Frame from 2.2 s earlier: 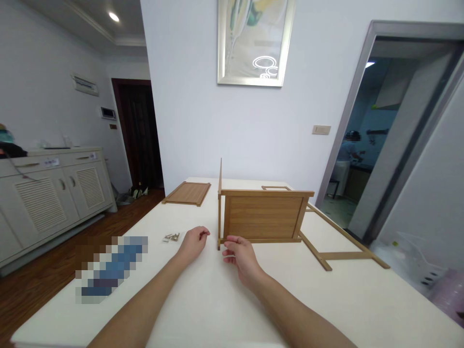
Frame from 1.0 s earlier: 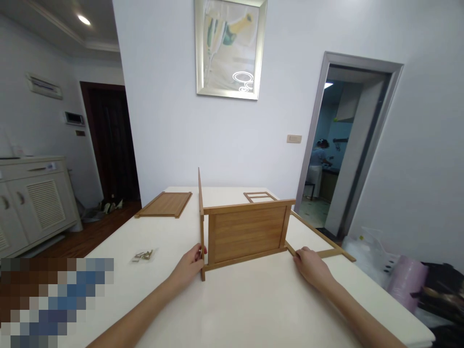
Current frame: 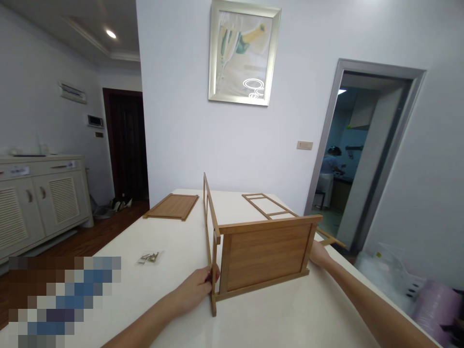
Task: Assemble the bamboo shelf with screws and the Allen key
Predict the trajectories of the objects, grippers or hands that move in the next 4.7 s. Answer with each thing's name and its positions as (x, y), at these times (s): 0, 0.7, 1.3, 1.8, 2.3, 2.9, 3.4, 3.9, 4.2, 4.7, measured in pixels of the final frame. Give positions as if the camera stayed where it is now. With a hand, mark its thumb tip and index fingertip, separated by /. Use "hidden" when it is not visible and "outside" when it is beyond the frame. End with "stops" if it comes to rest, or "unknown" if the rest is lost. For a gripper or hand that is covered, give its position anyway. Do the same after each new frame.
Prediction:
bamboo side frame with attached shelf panel: (264, 254) (267, 259) (266, 253) (309, 261) (326, 264) (334, 271) (362, 270) (350, 258) (342, 255) (338, 249)
bamboo ladder-shaped side frame: (276, 215) (260, 211) stops
left hand: (211, 285)/(218, 282) (213, 289)/(220, 289) (213, 278)/(219, 278) (261, 304)/(270, 292) (216, 276)/(220, 274) (168, 262)/(170, 265) (169, 264)/(170, 268) (167, 266)/(168, 272) stops
right hand: (304, 246)/(300, 246) (304, 238)/(301, 238) (313, 269)/(304, 257) (317, 264)/(326, 248) (286, 303)/(309, 292) (309, 294)/(321, 302) (347, 302)/(368, 315) (350, 296)/(365, 298) (345, 288)/(357, 286) (339, 281)/(353, 283)

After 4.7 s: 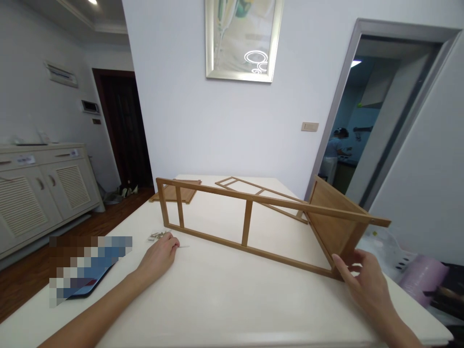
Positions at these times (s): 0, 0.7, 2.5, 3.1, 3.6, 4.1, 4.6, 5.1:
bamboo shelf panel: (176, 191) (176, 191) (185, 188) (193, 189) (225, 183) (250, 187) (253, 190) (242, 200)
left hand: (173, 244)/(178, 248) (176, 244)/(180, 245) (199, 203)/(197, 201) (208, 202)/(211, 202) (219, 194)/(224, 192) (230, 191)/(231, 187) (228, 197)/(227, 200) (232, 198)/(229, 210)
right hand: (335, 254)/(349, 256) (263, 257)/(261, 257) (254, 234)/(249, 236) (254, 231)/(249, 233) (258, 227)/(254, 227) (256, 223)/(253, 221) stops

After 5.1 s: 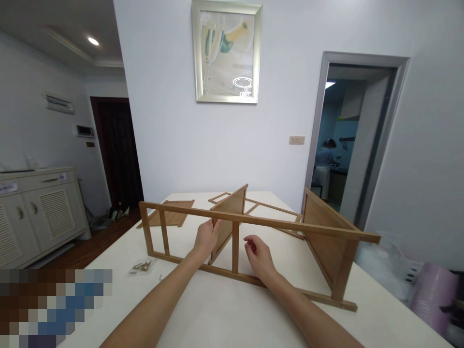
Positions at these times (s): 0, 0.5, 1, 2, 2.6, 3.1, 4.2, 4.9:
bamboo shelf panel: (228, 220) (239, 214) (239, 218) (240, 218) (241, 218) (245, 218) (247, 222) (248, 219)
left hand: (221, 218)/(218, 231) (241, 226)/(240, 225) (232, 231)/(240, 225) unknown
right hand: (248, 243)/(244, 241) (244, 238)/(240, 226) (241, 243)/(237, 227) (238, 253)/(241, 230) (239, 254)/(242, 231) (241, 255)/(239, 237) (249, 248)/(246, 229) (251, 246)/(248, 231)

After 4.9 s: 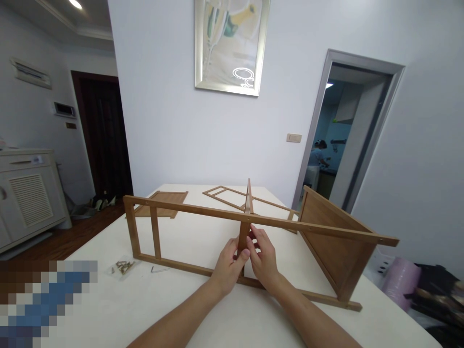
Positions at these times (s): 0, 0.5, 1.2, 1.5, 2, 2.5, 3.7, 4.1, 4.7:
left hand: (248, 249)/(251, 236) (245, 246)/(248, 234) (197, 262)/(199, 267) (122, 257)/(125, 259) (121, 264)/(122, 270) (125, 262)/(128, 266) (204, 251)/(207, 246) (261, 246)/(266, 242) (258, 248)/(277, 242)
right hand: (250, 239)/(248, 224) (248, 239)/(247, 229) (247, 238)/(249, 227) (247, 237)/(249, 227) (248, 237)/(249, 228) (247, 238)/(249, 229) (250, 238)/(248, 229) (248, 241)/(246, 234) unknown

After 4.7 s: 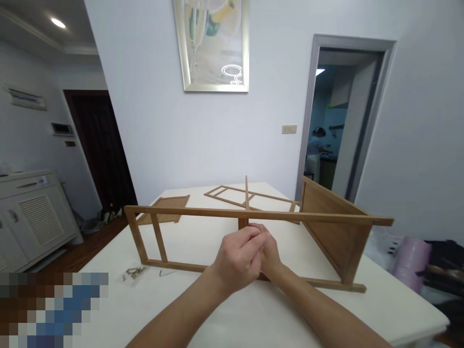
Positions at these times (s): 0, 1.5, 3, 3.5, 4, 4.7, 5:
brass screw: (262, 232) (249, 230) (246, 216) stops
left hand: (255, 242)/(272, 235) (244, 230)/(253, 227) (241, 216)/(247, 216) stops

